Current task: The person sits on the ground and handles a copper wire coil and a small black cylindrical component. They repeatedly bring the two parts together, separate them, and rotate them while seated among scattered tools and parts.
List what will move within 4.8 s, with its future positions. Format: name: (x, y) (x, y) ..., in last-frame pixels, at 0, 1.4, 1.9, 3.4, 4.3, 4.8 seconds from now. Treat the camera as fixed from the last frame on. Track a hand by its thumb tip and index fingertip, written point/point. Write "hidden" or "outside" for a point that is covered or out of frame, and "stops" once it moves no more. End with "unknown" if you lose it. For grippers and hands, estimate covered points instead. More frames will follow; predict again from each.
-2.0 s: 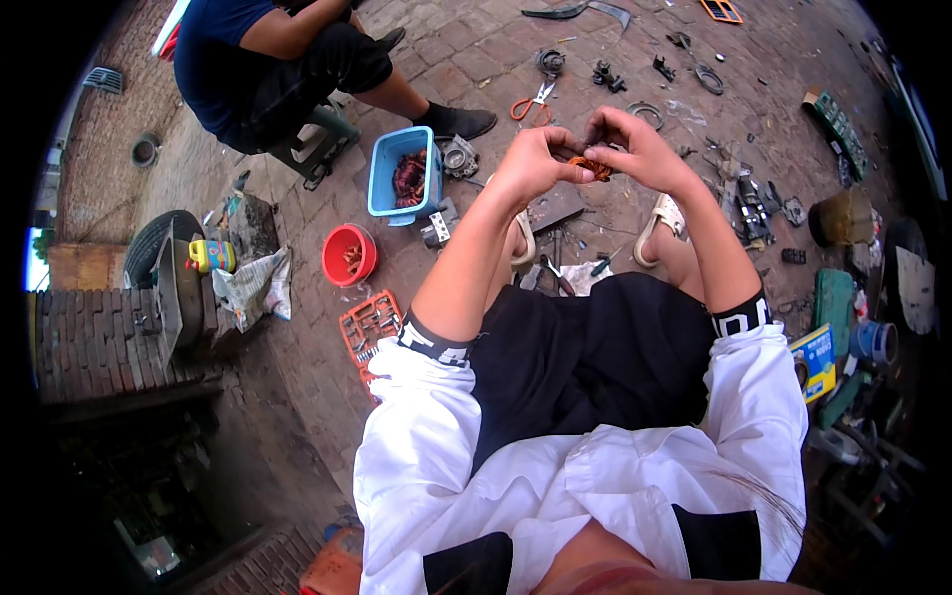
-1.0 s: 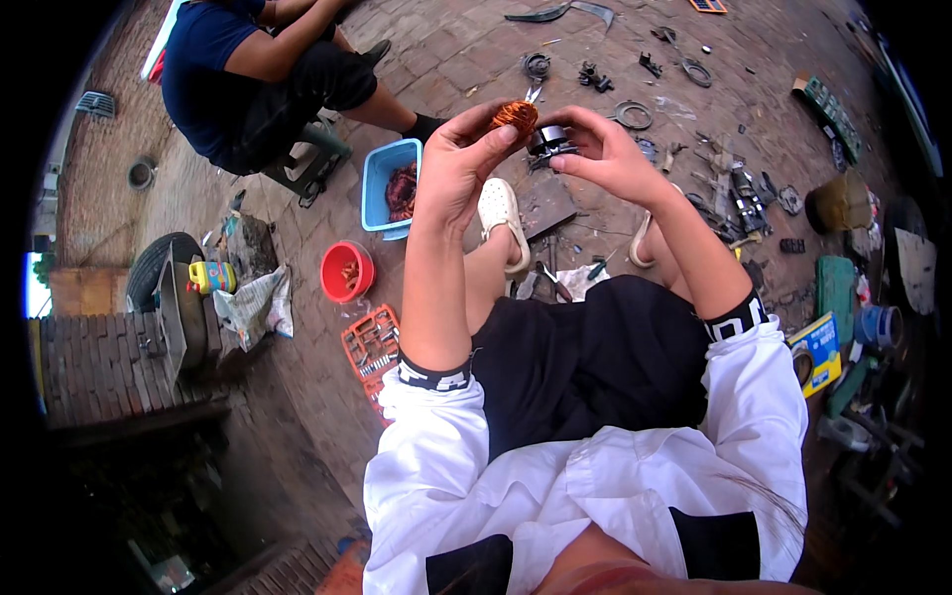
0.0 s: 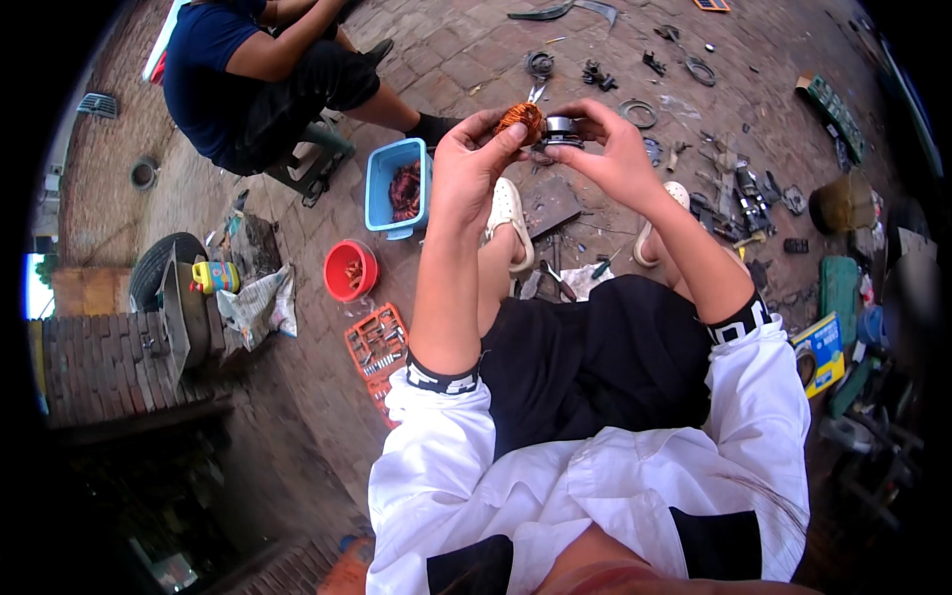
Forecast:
copper wire coil: (521, 122) (516, 128) (517, 124) (584, 104) (546, 103) (524, 104)
black and silver cylindrical component: (562, 131) (573, 136) (579, 131) (610, 156) (579, 171) (560, 184)
left hand: (518, 125)/(516, 111) (516, 139)/(517, 111) (518, 130)/(519, 110) (564, 107)/(577, 87) (523, 107)/(546, 87) (498, 116)/(515, 90)
right hand: (553, 156)/(556, 119) (589, 116)/(559, 110) (603, 113)/(567, 107) (606, 174)/(605, 132) (584, 191)/(571, 146) (570, 184)/(550, 150)

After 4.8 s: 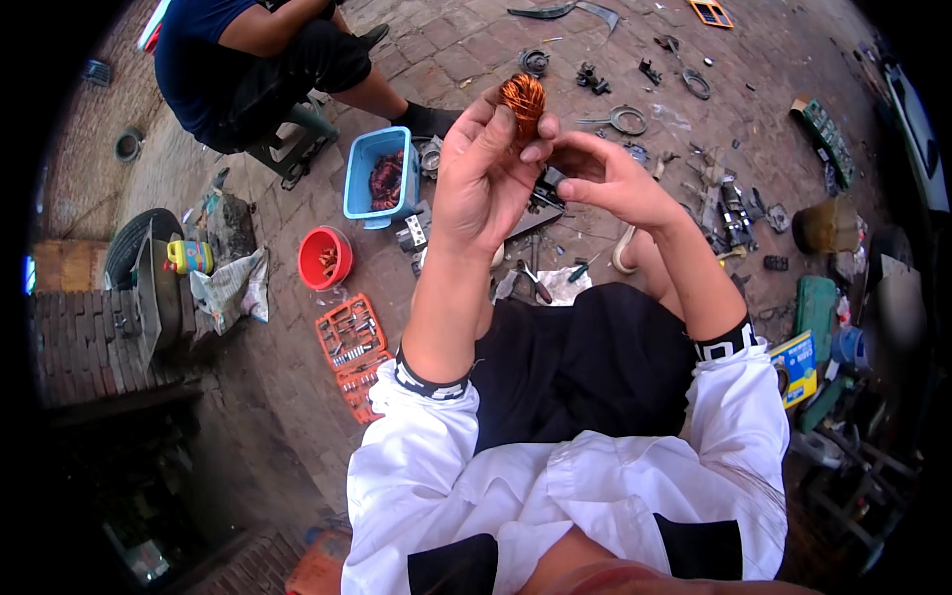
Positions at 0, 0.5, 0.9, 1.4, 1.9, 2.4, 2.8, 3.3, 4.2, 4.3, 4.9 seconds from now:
copper wire coil: (522, 101) (519, 106) (480, 92) (484, 91) (475, 89) (516, 99) (460, 94) (459, 95) (455, 104) (453, 103) (455, 94)
black and silver cylindrical component: (549, 186) (561, 145) (563, 157) (561, 168) (543, 198) (560, 151) (582, 140) (574, 198) (568, 163) (574, 159) (559, 158)
left hand: (494, 111)/(514, 86) (505, 108)/(514, 102) (480, 96)/(477, 87) (484, 97)/(478, 83) (475, 96)/(474, 85) (496, 109)/(508, 90) (456, 97)/(459, 89) (459, 94)/(459, 86) (457, 101)/(448, 96) (456, 101)/(447, 96) (452, 95)/(453, 89)
right hand: (559, 187)/(541, 151) (561, 154)/(559, 117) (578, 164)/(553, 130) (586, 178)/(550, 140) (553, 221)/(532, 178) (557, 164)/(554, 130) (597, 150)/(572, 123) (599, 220)/(552, 177) (583, 142)/(536, 136) (587, 138)/(541, 137) (545, 178)/(551, 146)

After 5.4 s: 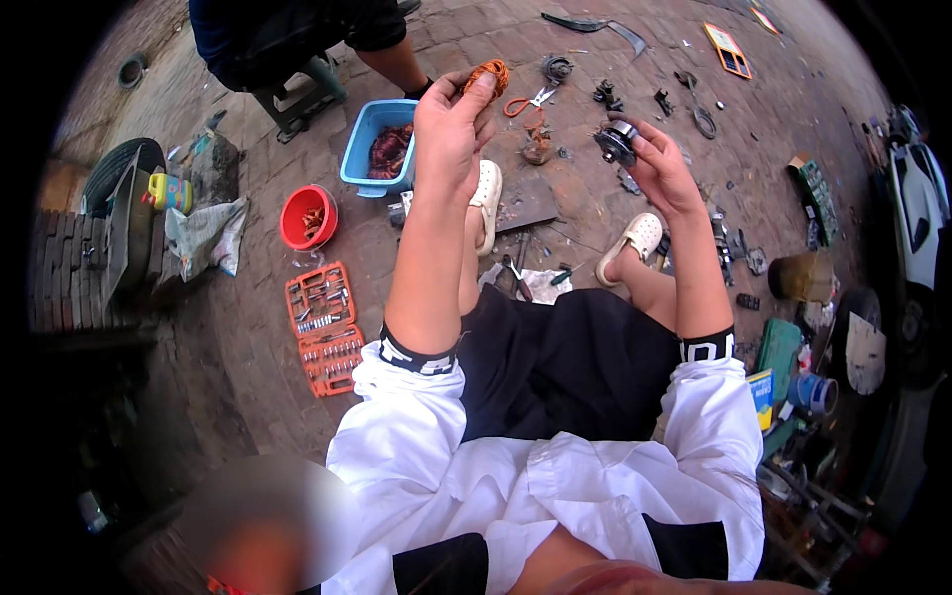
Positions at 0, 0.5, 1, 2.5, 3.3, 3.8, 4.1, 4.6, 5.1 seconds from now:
copper wire coil: (488, 79) (459, 75) (472, 74) (419, 78) (380, 77) (378, 71) (371, 76) (350, 86) (347, 89)
black and silver cylindrical component: (617, 141) (607, 199) (598, 171) (604, 167) (646, 196) (616, 172) (617, 142) (646, 155) (605, 204)
left hand: (490, 76)/(487, 75) (460, 73)/(456, 72) (468, 72)/(469, 70) (417, 76)/(418, 77) (378, 75)/(376, 78) (376, 75)/(380, 73) (372, 77)/(373, 77) (352, 85)/(350, 87) (344, 88)/(347, 90)
right hand: (634, 138)/(612, 119) (629, 211)/(582, 168) (580, 188)/(596, 161) (584, 175)/(605, 157) (666, 205)/(625, 156) (601, 173)/(621, 161) (628, 132)/(626, 133) (667, 172)/(642, 128) (617, 215)/(596, 185)

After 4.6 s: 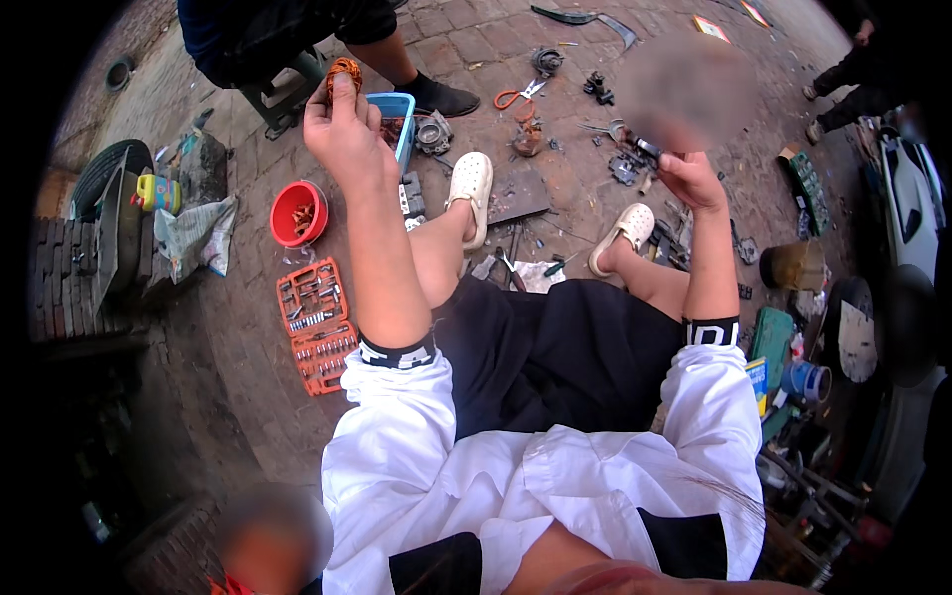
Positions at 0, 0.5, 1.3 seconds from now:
copper wire coil: (344, 77) (341, 81) (310, 94)
black and silver cylindrical component: (641, 146) (600, 195) (585, 233)
left hand: (345, 76)/(343, 79) (337, 79)/(340, 82) (308, 92)/(311, 101)
right hand: (663, 162)/(637, 119) (612, 206)/(591, 176) (603, 246)/(573, 216)

